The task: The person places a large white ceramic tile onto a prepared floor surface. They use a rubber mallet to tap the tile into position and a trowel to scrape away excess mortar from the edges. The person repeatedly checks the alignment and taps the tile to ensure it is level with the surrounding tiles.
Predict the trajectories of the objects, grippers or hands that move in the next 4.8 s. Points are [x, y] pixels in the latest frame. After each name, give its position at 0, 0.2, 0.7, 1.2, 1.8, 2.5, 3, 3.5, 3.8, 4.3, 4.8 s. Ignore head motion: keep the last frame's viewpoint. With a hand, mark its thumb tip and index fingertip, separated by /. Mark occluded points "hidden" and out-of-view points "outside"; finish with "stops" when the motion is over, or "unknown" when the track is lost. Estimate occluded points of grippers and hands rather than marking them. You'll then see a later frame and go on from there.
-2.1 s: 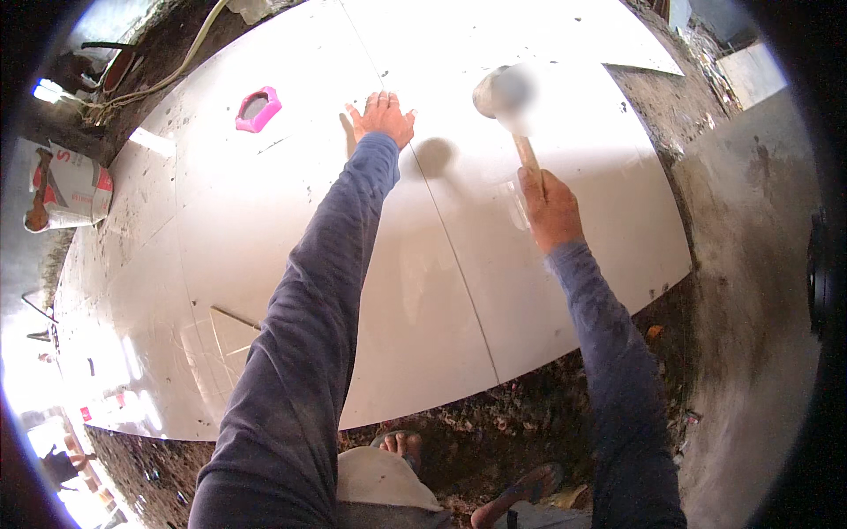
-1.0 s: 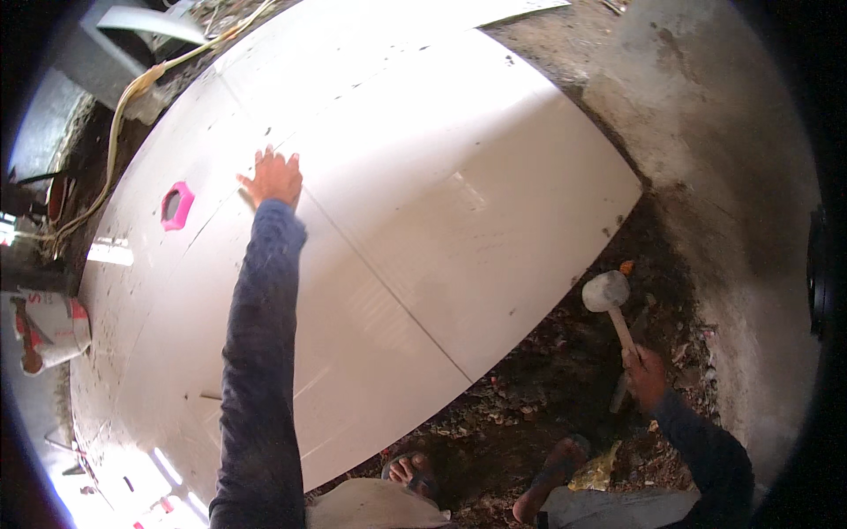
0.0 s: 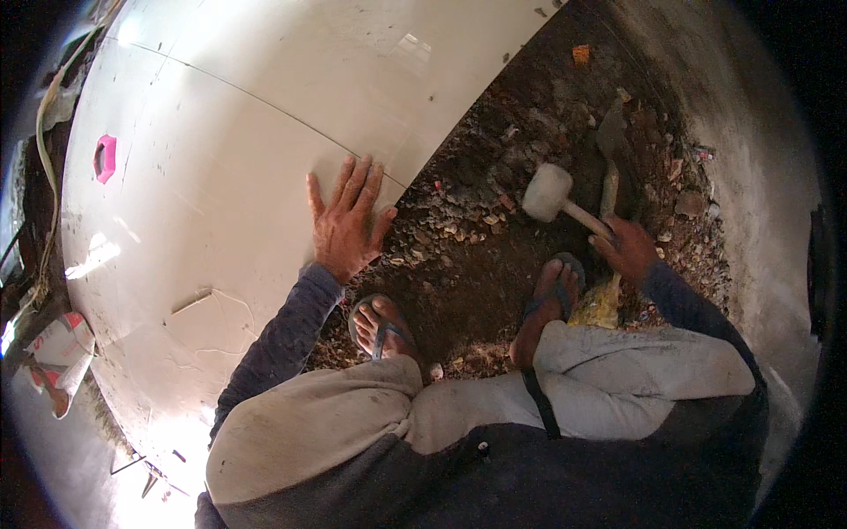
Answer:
rubber mallet with wooden handle: [568, 206] [558, 211] [550, 205] [542, 200] [563, 201] [552, 206] [563, 205] [552, 158] [515, 157] [357, 257] [326, 241]
left hand: [392, 209]/[381, 165] [389, 211]/[383, 171] [381, 189]/[368, 149] [351, 175]/[333, 139] [303, 176]/[280, 147] [367, 200]/[349, 162] [289, 140]/[261, 117] [361, 267]/[325, 239] [271, 288]/[238, 282] [274, 230]/[240, 216] [274, 231]/[239, 217]
right hand: [596, 241]/[608, 218] [582, 225]/[585, 192] [555, 215]/[523, 188] [564, 215]/[532, 186] [576, 220]/[575, 186] [569, 221]/[563, 192] [571, 219]/[573, 196] [576, 181]/[571, 152] [544, 190]/[534, 162] [384, 267]/[397, 257] [358, 250]/[379, 239]

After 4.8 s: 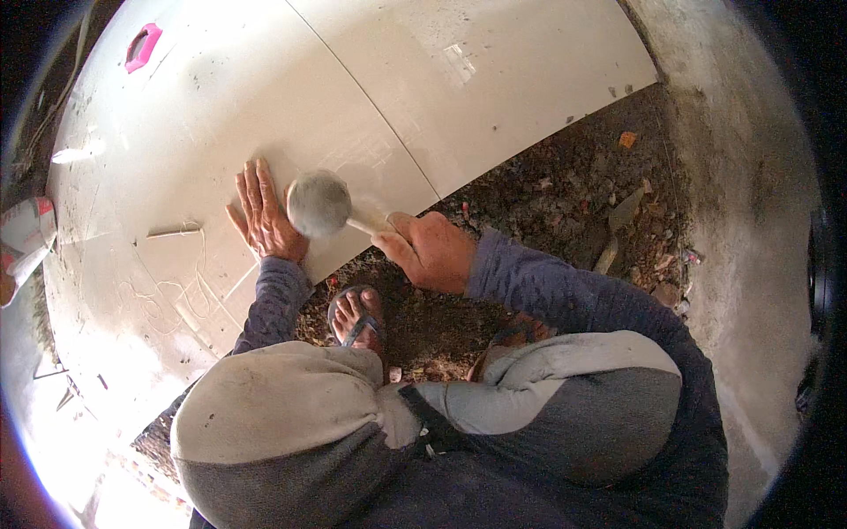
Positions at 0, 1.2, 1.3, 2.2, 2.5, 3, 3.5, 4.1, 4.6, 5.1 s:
rubber mallet with wooden handle: [349, 218] [470, 252] [472, 237] [319, 101] [356, 104] [356, 101] [348, 118] [543, 142] [575, 223] [610, 232]
left hand: [291, 187]/[261, 160] [343, 166]/[330, 127] [296, 161]/[269, 132] unknown
right hand: [382, 240]/[398, 235] [502, 265]/[514, 251] [498, 258]/[509, 249] [353, 125]/[387, 131] [373, 126]/[402, 128] [372, 129]/[400, 128] [378, 132]/[408, 133] [559, 177]/[565, 195] [568, 238]/[592, 210] [615, 220]/[636, 180]

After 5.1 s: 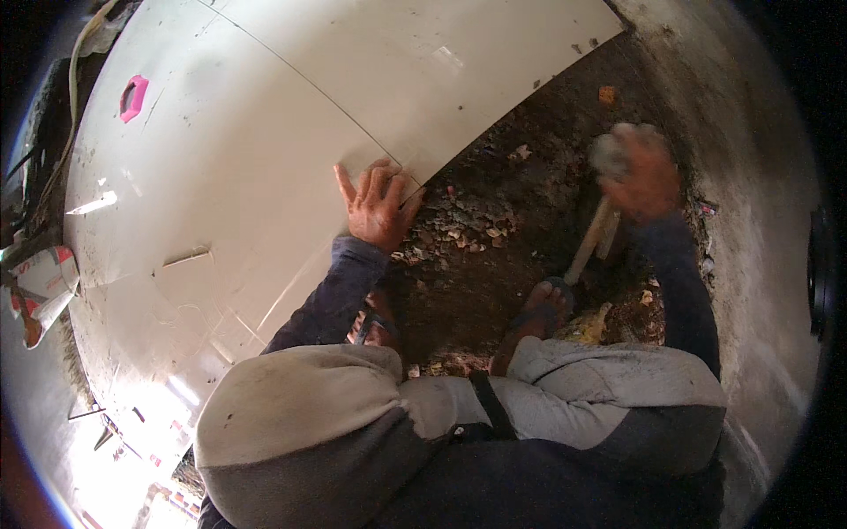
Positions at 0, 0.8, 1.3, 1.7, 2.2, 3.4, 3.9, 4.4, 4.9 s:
rubber mallet with wooden handle: [607, 192] [571, 235] [587, 231] [585, 234] [592, 244] [588, 247] [600, 250] [570, 227] [567, 214]
left hand: [416, 194]/[409, 171] [419, 198]/[409, 182] [414, 196]/[407, 181] [416, 196]/[409, 181] [410, 191]/[397, 170] [430, 187]/[383, 143] [434, 223]/[419, 179] [422, 186]/[380, 132] [411, 192]/[400, 154]
right hand: [609, 179]/[622, 132] [591, 243]/[610, 222] [607, 234]/[622, 215] [604, 242]/[619, 224] [623, 254]/[629, 238] [608, 249]/[620, 237] [636, 270]/[643, 254] [600, 255]/[612, 238] [599, 219]/[603, 209]

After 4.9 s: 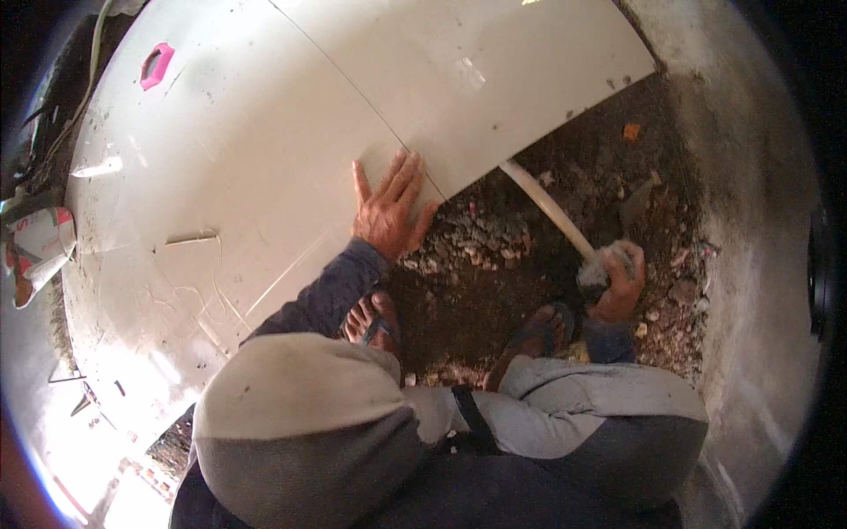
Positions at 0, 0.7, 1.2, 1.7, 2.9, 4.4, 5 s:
rubber mallet with wooden handle: [578, 241] [597, 273] [601, 283] [564, 310] hidden [563, 304] [563, 304]
pointed metal trowel: [629, 220] [629, 220] [629, 220] [629, 220] hidden [474, 208] [474, 71]
left hand: [429, 202]/[423, 163] [421, 201]/[425, 182] [438, 185]/[418, 146] [443, 204]/[425, 165] [329, 282]/[305, 261] [447, 202]/[411, 156] [453, 212]/[429, 160]
right hand: [608, 249]/[613, 240] [629, 282]/[632, 270] [630, 292]/[634, 277] [591, 282]/[605, 274] [610, 258]/[613, 239] [511, 222]/[528, 208] [523, 116]/[535, 76]

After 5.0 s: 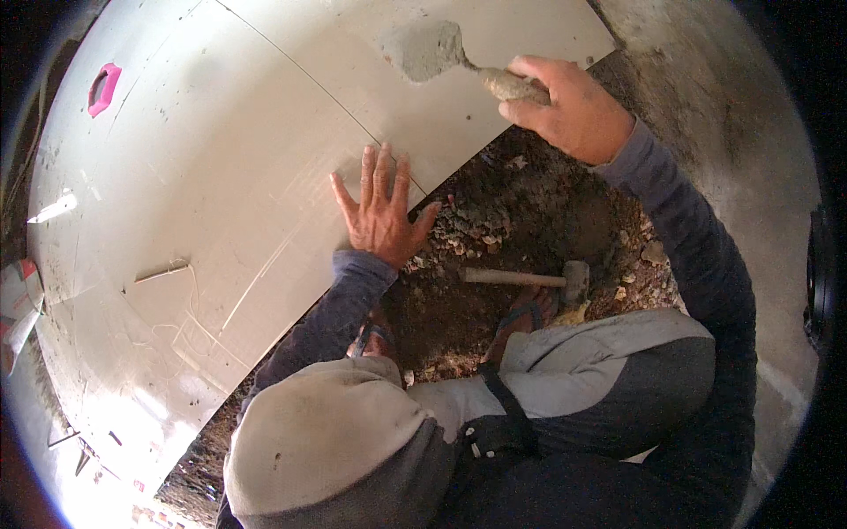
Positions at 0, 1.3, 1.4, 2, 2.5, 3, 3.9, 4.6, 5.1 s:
pointed metal trowel: [463, 65] outside outside hidden hidden hidden [612, 198] [566, 190] [540, 200]
left hand: [433, 206]/[405, 156] [250, 121]/[209, 114] [246, 123]/[206, 118] [245, 119]/[204, 113] [249, 123]/[209, 114] [284, 136]/[241, 117] [339, 207]/[332, 163] outside [191, 79]/[194, 65]
right hand: [509, 108]/[517, 66] outside outside outside outside outside [601, 231]/[600, 216] [566, 216]/[566, 189] [551, 218]/[545, 194]

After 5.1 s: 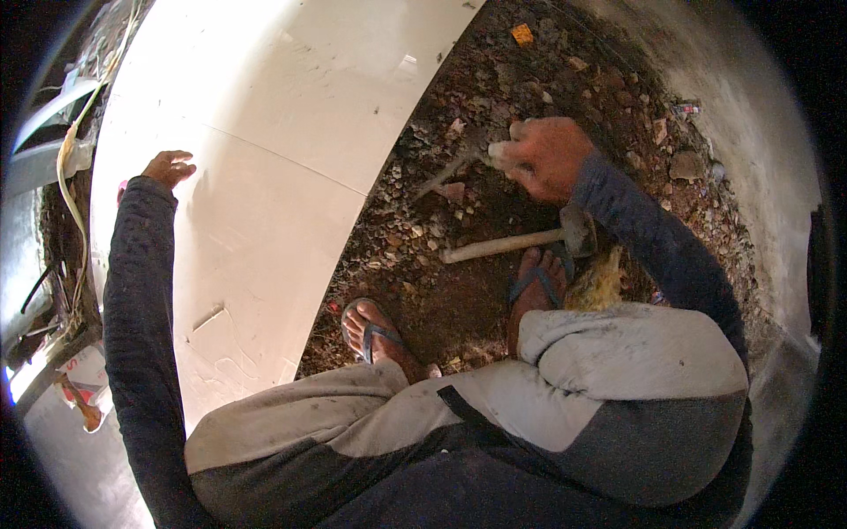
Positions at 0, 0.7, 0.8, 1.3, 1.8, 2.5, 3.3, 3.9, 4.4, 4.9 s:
pointed metal trowel: [470, 156] [471, 101] [455, 130] [507, 153] [387, 223] [514, 184] outside outside outside outside
left hand: [189, 173]/[189, 160] [211, 165]/[210, 155] [212, 164]/[210, 153] [206, 168]/[204, 157] [183, 167]/[184, 156] [239, 140]/[238, 123] [325, 399]/[311, 337] [366, 101]/[360, 67] [342, 73]/[322, 52] [330, 80]/[311, 58]
right hand: [516, 171]/[500, 148] [513, 118]/[503, 96] [495, 138]/[488, 117] [519, 169]/[526, 183] [400, 205]/[392, 248] [526, 180]/[515, 211] [565, 30]/[572, 11] outside outside outside

